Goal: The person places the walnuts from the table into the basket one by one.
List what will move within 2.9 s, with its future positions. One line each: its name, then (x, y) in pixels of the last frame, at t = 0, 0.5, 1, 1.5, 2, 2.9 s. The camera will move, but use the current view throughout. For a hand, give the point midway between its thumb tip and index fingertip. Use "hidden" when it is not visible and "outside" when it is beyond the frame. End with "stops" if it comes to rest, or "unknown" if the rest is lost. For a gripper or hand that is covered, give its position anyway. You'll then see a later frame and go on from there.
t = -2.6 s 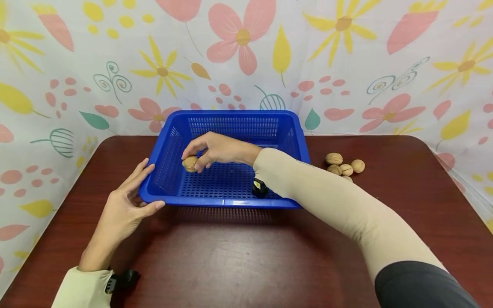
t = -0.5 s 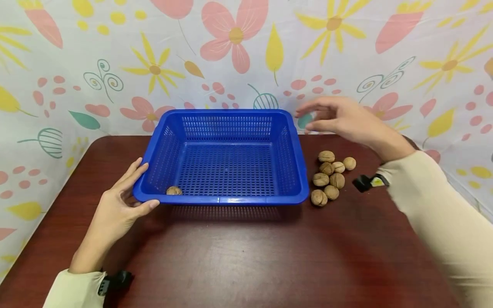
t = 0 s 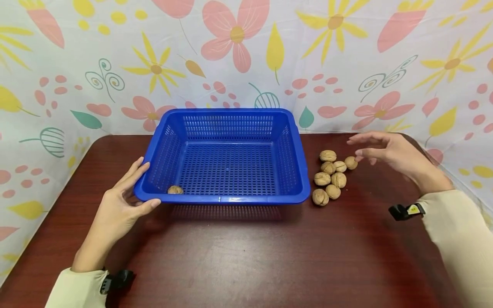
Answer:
small round walnut: (351, 163) (351, 163) (351, 162) (354, 161) (341, 134) (219, 122)
right hand: (360, 147) (360, 158) (357, 161) (359, 159) (346, 132) (224, 122)

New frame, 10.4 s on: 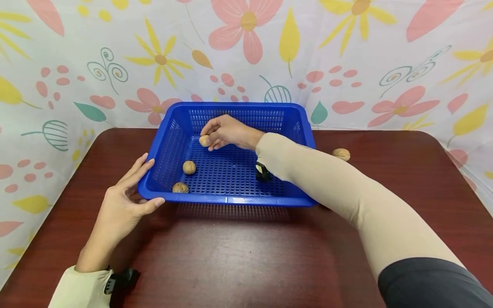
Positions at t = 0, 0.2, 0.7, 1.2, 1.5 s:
small pale walnut: (206, 140) (200, 144) (195, 147) stops
right hand: (211, 138) (206, 143) (201, 145) (201, 143) (201, 132)

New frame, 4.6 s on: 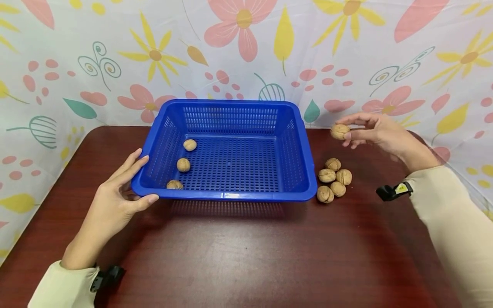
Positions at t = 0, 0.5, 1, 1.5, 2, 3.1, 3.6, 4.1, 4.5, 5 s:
large oval walnut: (340, 132) (292, 99) (218, 122) (201, 148) (207, 170) (207, 180) stops
right hand: (347, 129) (299, 98) (226, 120) (208, 146) (213, 169) (211, 178) (208, 170) (222, 135) (290, 120) (356, 151)

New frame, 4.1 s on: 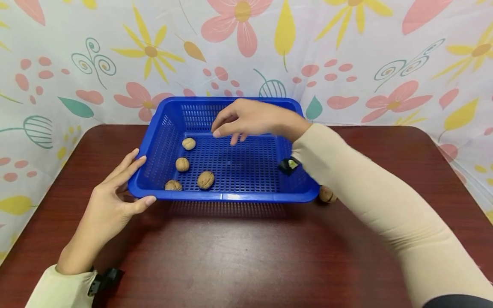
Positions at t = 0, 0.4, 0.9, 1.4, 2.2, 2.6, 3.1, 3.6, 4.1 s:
round tan walnut: (348, 176) (348, 176) (348, 176) (348, 176) (349, 177) (353, 174) (355, 144) (296, 100) (219, 115)
right hand: (221, 133) (292, 117) (361, 149) (361, 170) (355, 177) (360, 173) (363, 143) (305, 99) (229, 112)

